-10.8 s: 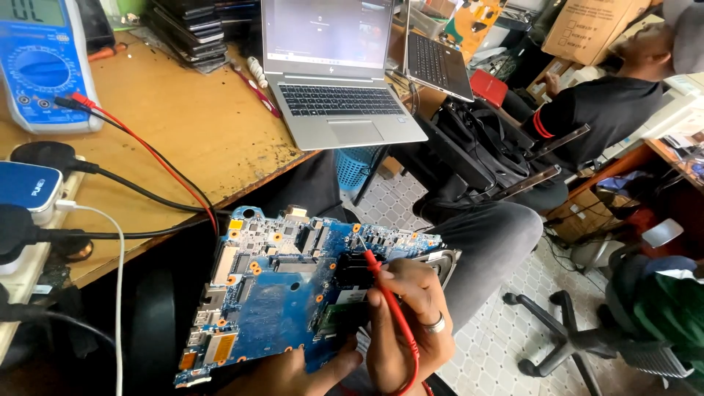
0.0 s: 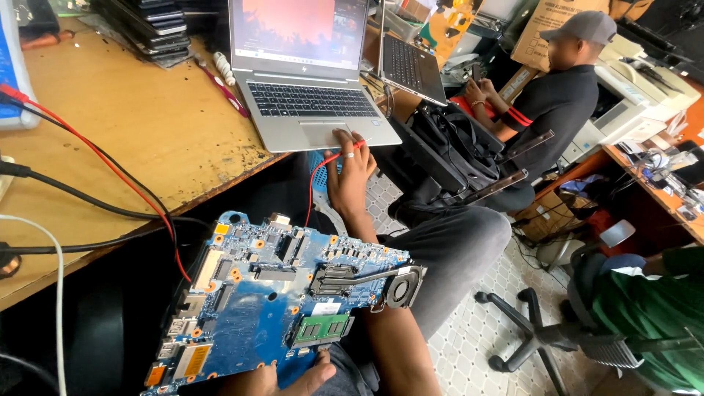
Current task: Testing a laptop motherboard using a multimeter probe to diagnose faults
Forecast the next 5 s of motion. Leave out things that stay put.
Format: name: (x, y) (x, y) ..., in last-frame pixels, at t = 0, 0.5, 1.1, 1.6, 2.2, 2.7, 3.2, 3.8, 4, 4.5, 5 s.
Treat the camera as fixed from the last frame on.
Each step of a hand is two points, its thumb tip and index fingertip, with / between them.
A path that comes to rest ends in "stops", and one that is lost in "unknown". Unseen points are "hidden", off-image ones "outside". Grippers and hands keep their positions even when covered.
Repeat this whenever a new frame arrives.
red multimeter probe: (350, 148) (352, 149) (345, 151) (332, 152) (332, 151) (334, 151) stops
right hand: (328, 152)/(334, 133) (332, 150)/(339, 130) (322, 153)/(329, 134) (308, 159)/(311, 138) (307, 158)/(311, 136) (310, 158)/(313, 136) stops

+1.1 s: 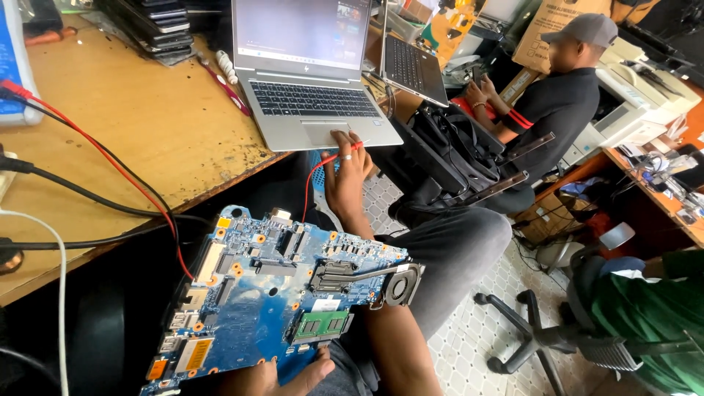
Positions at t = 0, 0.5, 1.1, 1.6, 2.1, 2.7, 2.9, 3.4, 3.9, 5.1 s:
blue laptop motherboard: (278, 296) (276, 294) (278, 296) (278, 297) (279, 296) (279, 296) (279, 296) (278, 294) (277, 292) (244, 281)
red multimeter probe: (348, 151) (335, 152) (335, 151) (336, 151) (340, 151) (339, 152) (340, 151) (341, 151) (341, 152) (424, 187)
left hand: (323, 363)/(323, 334) (324, 357)/(306, 366) (325, 359)/(314, 348) (326, 363)/(304, 354) (325, 363)/(314, 348) (327, 362)/(319, 332) (325, 363)/(313, 336) (325, 360)/(315, 333) (326, 358)/(318, 323) (314, 339)/(319, 342)
right hand: (325, 152)/(331, 134) (311, 158)/(314, 137) (310, 158)/(314, 136) (312, 157)/(316, 136) (314, 156)/(320, 133) (312, 157)/(317, 136) (312, 157)/(318, 137) (315, 156)/(321, 136) (315, 156)/(321, 135) (414, 175)/(424, 171)

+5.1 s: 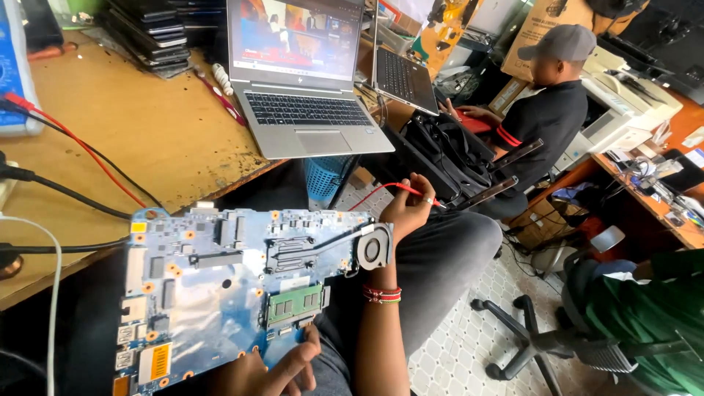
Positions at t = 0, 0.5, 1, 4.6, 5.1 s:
blue laptop motherboard: (242, 286) (221, 275) (220, 282) (242, 273) (243, 273)
red multimeter probe: (417, 192) (476, 241) (384, 290) hidden (300, 384)
left hand: (312, 342)/(316, 346) (294, 317)/(299, 347) (247, 329)/(299, 352) (290, 340)/(245, 342) (304, 351)/(286, 378)
right hand: (408, 181)/(417, 177) (488, 234)/(487, 209) (370, 281)/(352, 259) unknown

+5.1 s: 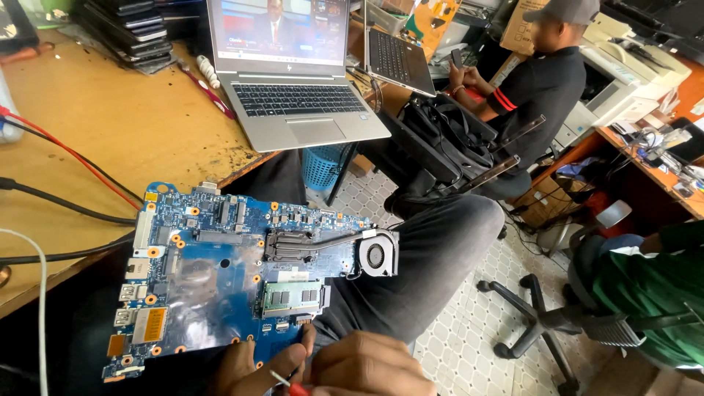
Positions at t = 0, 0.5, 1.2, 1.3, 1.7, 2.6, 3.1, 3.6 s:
blue laptop motherboard: (242, 272) (240, 266) (240, 273) (232, 275) (200, 280) stops
red multimeter probe: (297, 388) (327, 346) (335, 317) (341, 318) (344, 348) stops
left hand: (309, 347)/(292, 374) (306, 361)/(301, 313) (273, 329)/(309, 320) (296, 346)/(324, 337) (312, 363)/(263, 361) (316, 366)/(265, 368) (315, 362)/(264, 359) (313, 363)/(265, 359)
right hand: (318, 374)/(305, 395) (294, 339)/(290, 324) (308, 313)/(312, 304) (313, 316)/(323, 311) (317, 351)/(320, 349) (316, 342)/(332, 350) (312, 341)/(325, 347) (314, 336)/(322, 346)

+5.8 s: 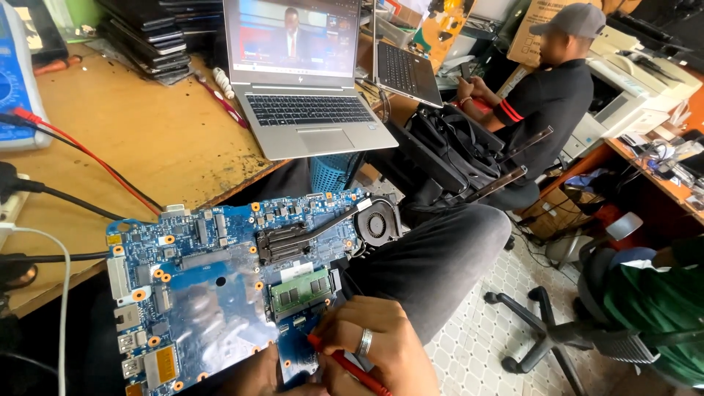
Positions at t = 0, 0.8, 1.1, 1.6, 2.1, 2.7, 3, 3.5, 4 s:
blue laptop motherboard: (242, 286) (251, 284) (245, 287) (241, 282) (234, 279) (215, 292) stops
red multimeter probe: (347, 363) (350, 357) (348, 358) (352, 351) (346, 327) (372, 312) (378, 324) stops
left hand: (316, 338)/(315, 333) (338, 386)/(334, 360) (333, 390)/(328, 378) (330, 379)/(319, 362) (326, 377)/(326, 344) (326, 376)/(323, 347) (326, 370)/(329, 330) (329, 370)/(333, 332) (327, 373)/(326, 334)
right hand: (315, 342)/(329, 355) (324, 340)/(326, 346) (323, 338)/(329, 350) (323, 340)/(330, 344) (326, 325)/(323, 320) (352, 308)/(358, 308) (360, 310)/(369, 322) (353, 314)/(361, 318) (354, 312)/(362, 317)

